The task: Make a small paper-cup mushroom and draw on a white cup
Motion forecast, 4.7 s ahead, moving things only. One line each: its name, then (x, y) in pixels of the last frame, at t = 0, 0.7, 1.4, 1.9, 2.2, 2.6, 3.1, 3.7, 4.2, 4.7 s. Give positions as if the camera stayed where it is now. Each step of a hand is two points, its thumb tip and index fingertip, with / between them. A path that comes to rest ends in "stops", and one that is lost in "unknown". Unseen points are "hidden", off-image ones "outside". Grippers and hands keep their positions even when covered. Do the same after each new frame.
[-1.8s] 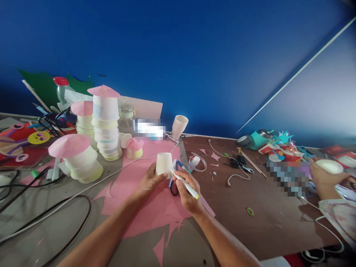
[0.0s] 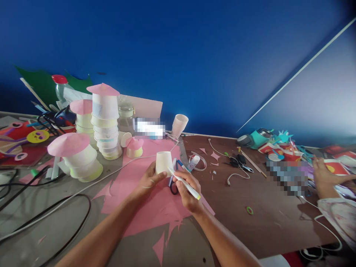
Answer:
right hand: (178, 180)/(174, 176) (179, 180)/(174, 176) (178, 180)/(172, 176) (181, 178)/(177, 174) (180, 178)/(175, 174) (181, 176)/(176, 172) (184, 176)/(181, 168) (180, 179)/(177, 172) (179, 180)/(175, 172) (178, 180)/(173, 173)

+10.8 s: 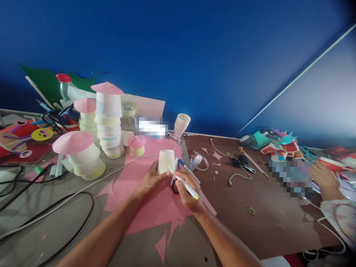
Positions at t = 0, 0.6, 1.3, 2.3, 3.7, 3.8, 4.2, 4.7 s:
white marker with yellow end: (186, 185) (187, 184) (190, 181) (190, 184) (189, 176) stops
right hand: (178, 180)/(172, 174) (179, 179)/(173, 173) (182, 176)/(177, 171) (182, 178)/(177, 172) (181, 175)/(182, 164) (180, 176)/(180, 164) stops

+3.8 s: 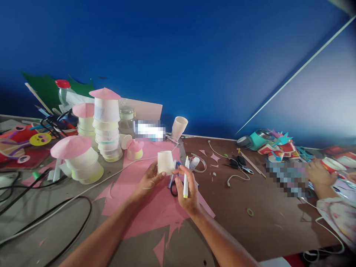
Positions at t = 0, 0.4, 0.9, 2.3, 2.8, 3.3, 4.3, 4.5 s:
white marker with yellow end: (186, 179) (185, 180) (184, 179) (184, 184) (185, 183) (186, 187) stops
right hand: (178, 178)/(178, 167) (177, 180)/(177, 167) (176, 180)/(176, 167) (176, 184)/(177, 171) (177, 185)/(177, 171) (182, 189)/(178, 172) (178, 186)/(174, 173) (178, 189)/(174, 176)

